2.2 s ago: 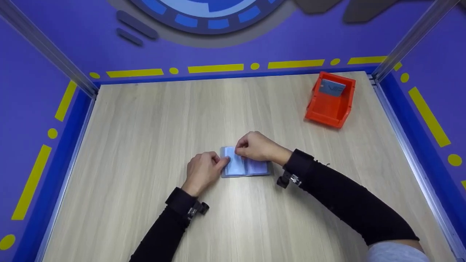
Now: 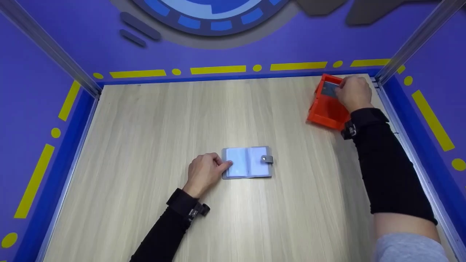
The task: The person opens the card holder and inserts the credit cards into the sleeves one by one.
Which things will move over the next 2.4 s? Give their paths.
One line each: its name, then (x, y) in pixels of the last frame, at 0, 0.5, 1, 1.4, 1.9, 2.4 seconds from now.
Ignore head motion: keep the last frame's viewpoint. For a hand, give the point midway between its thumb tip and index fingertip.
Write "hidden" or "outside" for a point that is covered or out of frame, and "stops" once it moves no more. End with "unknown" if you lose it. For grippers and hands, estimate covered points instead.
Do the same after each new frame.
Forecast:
right hand: (341, 92) (347, 89) (351, 85) stops

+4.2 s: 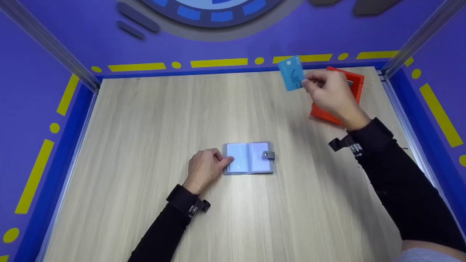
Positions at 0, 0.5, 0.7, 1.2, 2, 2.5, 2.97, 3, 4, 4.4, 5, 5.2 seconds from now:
teal VIP credit card: (292, 74) (265, 109) (261, 121) (257, 146) (258, 151) (257, 153) (257, 154) (257, 154) (252, 156) (251, 155) (247, 155) (246, 156)
right hand: (304, 85) (280, 119) (276, 131) (272, 154) (274, 158) (273, 160) (274, 161) (274, 161) (268, 165) (268, 164) (262, 166) (261, 167)

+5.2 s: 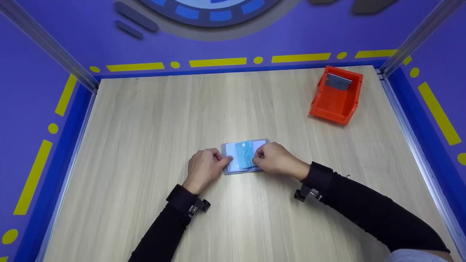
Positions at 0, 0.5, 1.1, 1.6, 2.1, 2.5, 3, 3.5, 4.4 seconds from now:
teal VIP credit card: (245, 155) (243, 156) (243, 156) (240, 157) (238, 157) stops
right hand: (260, 166) (257, 164) (254, 158) (252, 159) (249, 159) (249, 159) (254, 155) (264, 142) (267, 149)

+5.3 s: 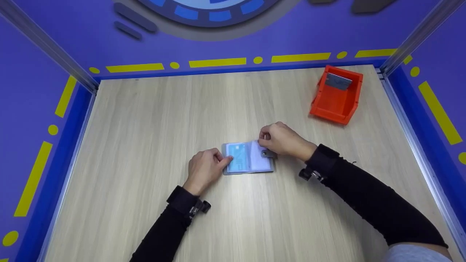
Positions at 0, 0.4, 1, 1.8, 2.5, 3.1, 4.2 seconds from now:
right hand: (263, 146) (257, 144) (249, 142) (240, 146) (235, 148) (250, 137) (334, 88)

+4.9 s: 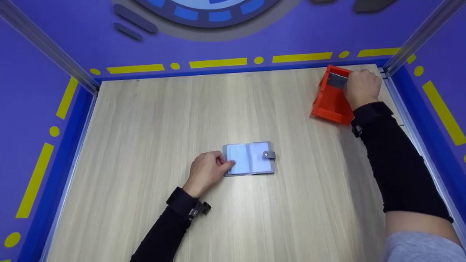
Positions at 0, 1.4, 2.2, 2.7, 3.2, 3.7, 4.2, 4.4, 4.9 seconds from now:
teal VIP credit card: (338, 82) (338, 82) (339, 82) (340, 83) (339, 85) (334, 97) (333, 96) stops
right hand: (354, 84) (355, 83) (356, 85) (357, 84) (359, 84) (353, 90) (343, 99) (342, 102) (341, 108)

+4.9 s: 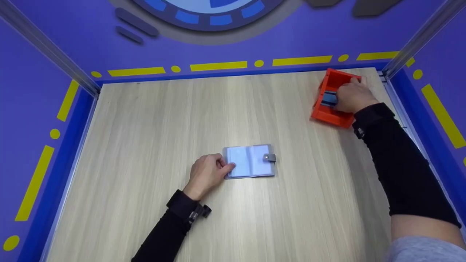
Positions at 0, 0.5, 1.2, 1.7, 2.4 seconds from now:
teal VIP credit card: (331, 98) (330, 99) (329, 99) (330, 97) (341, 77)
right hand: (341, 111) (341, 112) (340, 113) (344, 103) (353, 84)

